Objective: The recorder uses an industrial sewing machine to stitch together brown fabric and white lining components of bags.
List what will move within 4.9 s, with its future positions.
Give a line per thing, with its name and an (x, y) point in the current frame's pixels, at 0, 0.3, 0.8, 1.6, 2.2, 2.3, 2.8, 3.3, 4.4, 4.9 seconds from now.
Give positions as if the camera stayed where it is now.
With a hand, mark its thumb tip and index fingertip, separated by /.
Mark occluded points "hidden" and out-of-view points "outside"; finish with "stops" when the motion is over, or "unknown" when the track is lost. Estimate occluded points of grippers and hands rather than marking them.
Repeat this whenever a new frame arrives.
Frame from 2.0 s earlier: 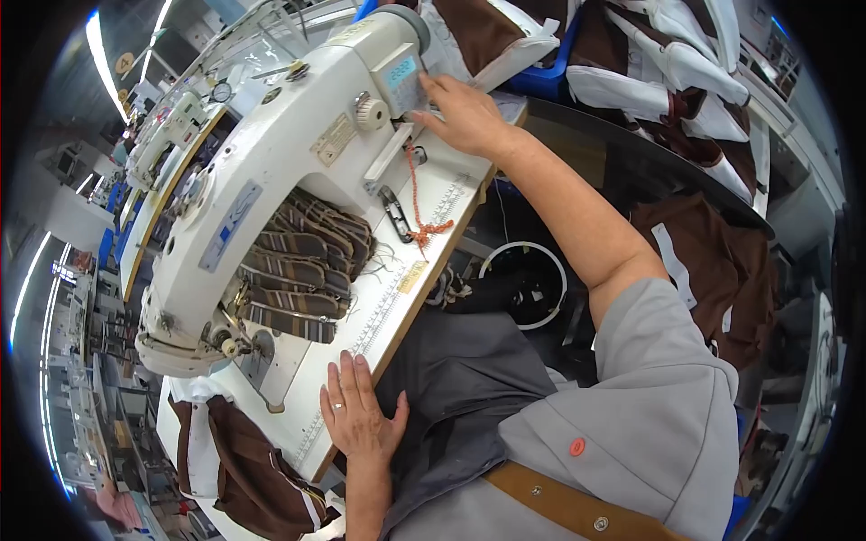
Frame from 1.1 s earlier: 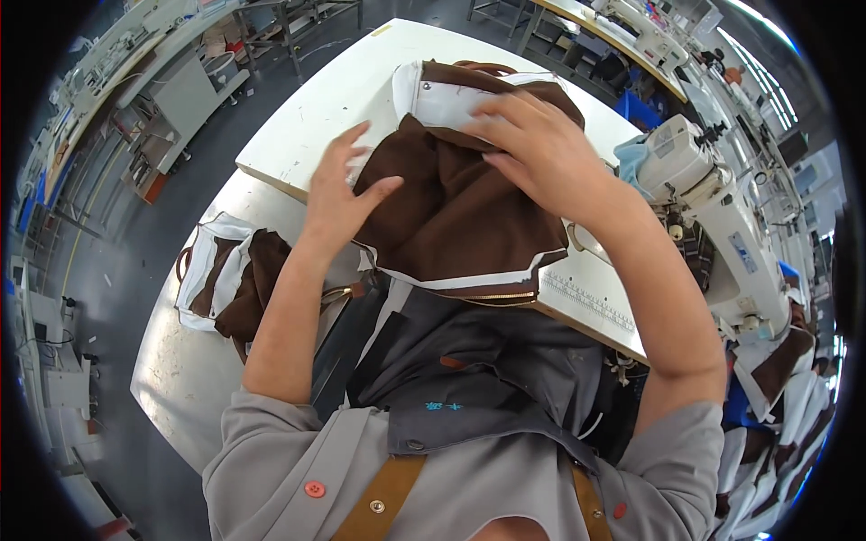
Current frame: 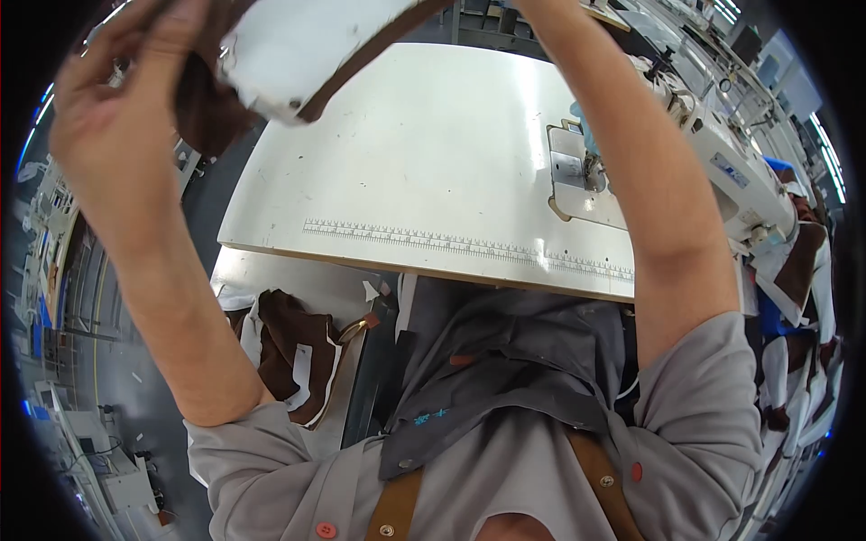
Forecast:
brown and white bag with attached brown lining: (277, 54) (357, 170) (369, 182) (377, 202) (371, 192) (373, 188) (374, 180) (373, 184) (449, 158) (467, 158)
left hand: (185, 32)/(170, 23) (416, 252)/(427, 242) (471, 254)/(484, 244) (446, 247)/(454, 226) (451, 163)/(448, 149) (458, 158)/(454, 144) (461, 144)/(450, 134) (456, 143)/(458, 93) (547, 187)/(547, 189) (557, 177)/(556, 178)
right hand: outside (481, 146)/(483, 147) (472, 260)/(468, 234) (470, 243)/(488, 230) (476, 146)/(479, 139) (480, 146)/(474, 140) (481, 144)/(470, 139) (476, 148)/(475, 146) (580, 200)/(580, 198) (588, 190)/(588, 191)

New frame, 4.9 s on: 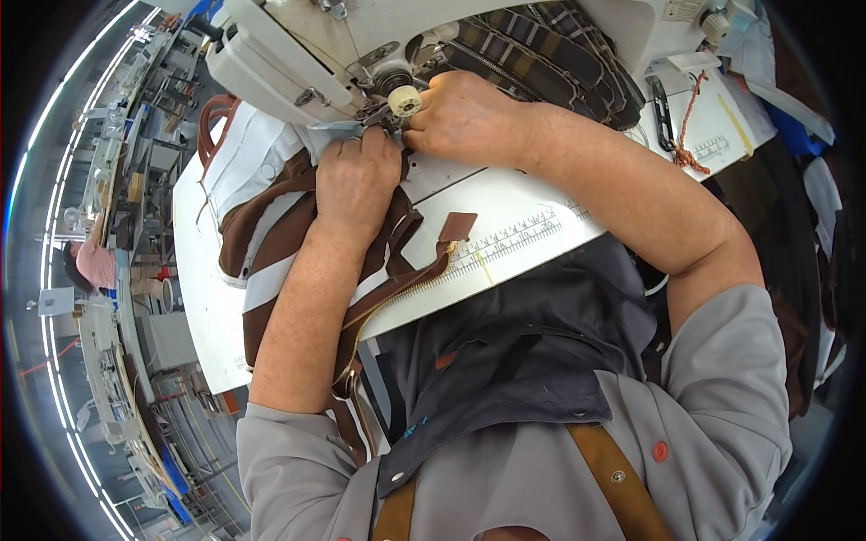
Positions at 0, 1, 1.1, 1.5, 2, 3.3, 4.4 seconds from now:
brown and white bag with attached brown lining: (298, 210) (292, 212) (289, 206) (288, 210) (292, 217) (297, 481) (311, 421)
left hand: (382, 157)/(381, 160) (384, 162)/(382, 159) (380, 157)/(379, 154) (375, 156)/(384, 138) (385, 157)/(383, 157) (241, 449)/(231, 446) (286, 411)/(254, 409)
right hand: (433, 136)/(434, 137) (434, 135)/(425, 131) (437, 132)/(436, 129) (433, 129)/(434, 127) (434, 121)/(429, 116) (456, 69)/(425, 68) (468, 72)/(436, 71)

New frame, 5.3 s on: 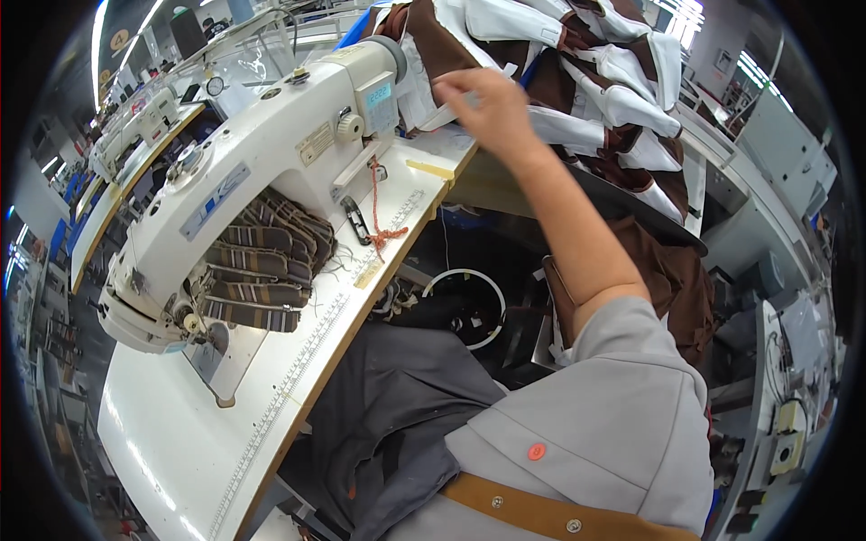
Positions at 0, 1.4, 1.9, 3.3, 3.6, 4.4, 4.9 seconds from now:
white and brown bag shell with handles: hidden outside outside (185, 460) (180, 473) (183, 452) (187, 447)
left hand: outside (209, 507)/(202, 513) (211, 477)/(204, 480) (205, 526)/(182, 525) (202, 509)/(182, 530) (190, 527)/(192, 530) (199, 531)/outside
right hand: (431, 101)/(431, 94) (622, 5)/(628, 7) outside (197, 393)/(194, 358) (223, 464)/(197, 430) (232, 403)/(237, 398) (252, 412)/(251, 396)

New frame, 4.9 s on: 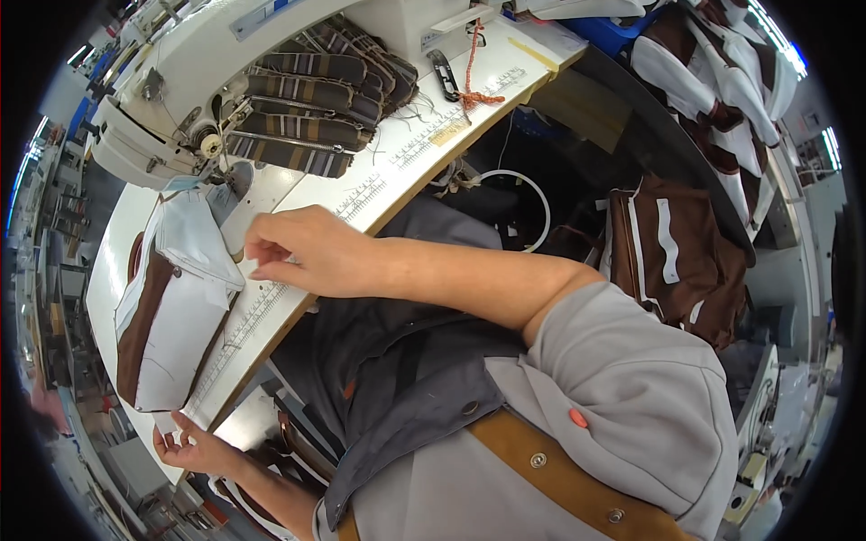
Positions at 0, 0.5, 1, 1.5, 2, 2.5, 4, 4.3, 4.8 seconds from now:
brown zippered lining with white strips: (670, 254) (670, 254) (664, 253) (665, 255) (635, 258) (666, 242) (403, 248) (303, 319) (256, 443)
left hand: (171, 413)/(158, 427) (249, 362)/(240, 359) (253, 325)/(248, 317) (268, 325)/(265, 318) (531, 271)/(496, 217) (551, 272)/(502, 225) (317, 295)/(289, 254) (216, 388)/(165, 349) (172, 506)/(161, 490)
right hand: (262, 270)/(266, 250) (400, 140)/(413, 132) (706, 249)/(723, 247) (715, 247)/(722, 252) (651, 214)/(661, 216) (781, 224)/(782, 208) (731, 236)/(738, 227) (544, 215)/(528, 162) (311, 365)/(306, 363)

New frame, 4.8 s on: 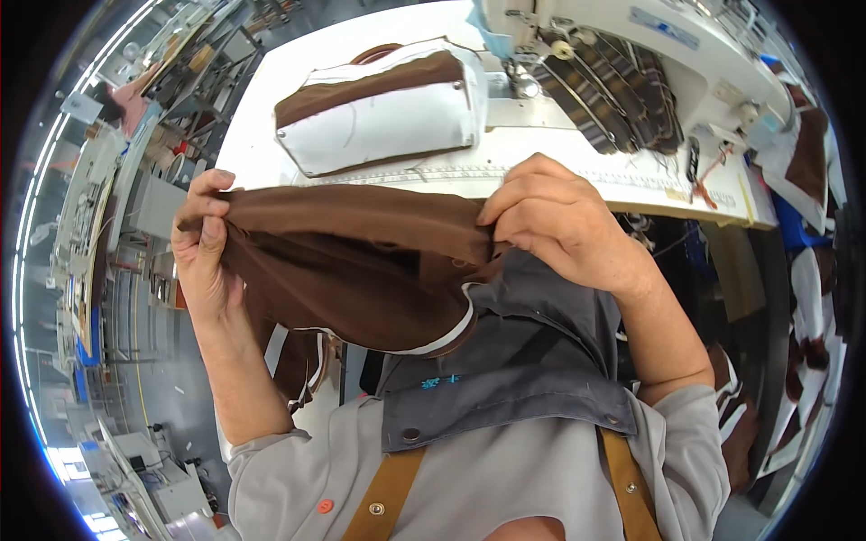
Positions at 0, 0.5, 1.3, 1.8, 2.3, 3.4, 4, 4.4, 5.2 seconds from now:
white and brown bag shell with handles: (379, 108) (379, 108) (379, 108) (379, 108) (379, 108) (386, 96) (384, 98) (387, 94) (375, 91)
brown zippered lining with white strips: (363, 260) (389, 236) (428, 235) (415, 238) (401, 232) (385, 195) (415, 187) (422, 189) (424, 179)
left hand: (219, 227)/(222, 207) (299, 154)/(282, 135) (424, 202)/(407, 157) (411, 276)/(386, 239) (387, 241)/(380, 237) (431, 155)/(425, 144) (459, 140)/(451, 132) (465, 127)/(456, 122) (463, 117)/(454, 59)
right hand: (512, 239)/(519, 231) (462, 184)/(460, 181) (465, 198)/(466, 184) (475, 188)/(469, 180) (466, 196)/(454, 186) (468, 134)/(479, 118) (481, 128)/(473, 126) (470, 134)/(475, 125) (485, 118)/(488, 117)

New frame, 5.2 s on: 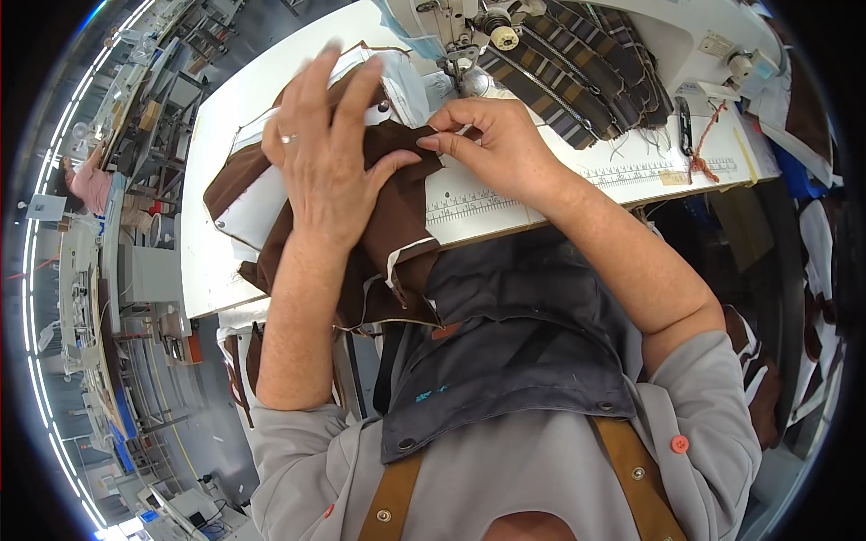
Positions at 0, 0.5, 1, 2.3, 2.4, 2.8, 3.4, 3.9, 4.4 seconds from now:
white and brown bag shell with handles: (298, 149) (295, 156) (276, 156) (327, 130) (327, 125) (325, 114) (322, 106) (319, 103) (321, 94)
brown zippered lining with white strips: (379, 237) (384, 239) (374, 233) (425, 231) (430, 226) (437, 214) (431, 216) (429, 215) (423, 209)
left hand: (406, 149)/(374, 86) (404, 157)/(399, 104) (391, 168)/(380, 142) (437, 139)/(436, 137) (443, 137)/(442, 130) (435, 121)/(446, 107) (436, 109)/(442, 107) (429, 105)/(436, 98) (426, 109)/(439, 92)
right hand: (432, 142)/(437, 139) (436, 151)/(443, 140) (428, 146)/(432, 139) (484, 126)/(478, 123) (490, 125)/(488, 123) (488, 106)/(488, 103) (489, 99)/(486, 95) stops

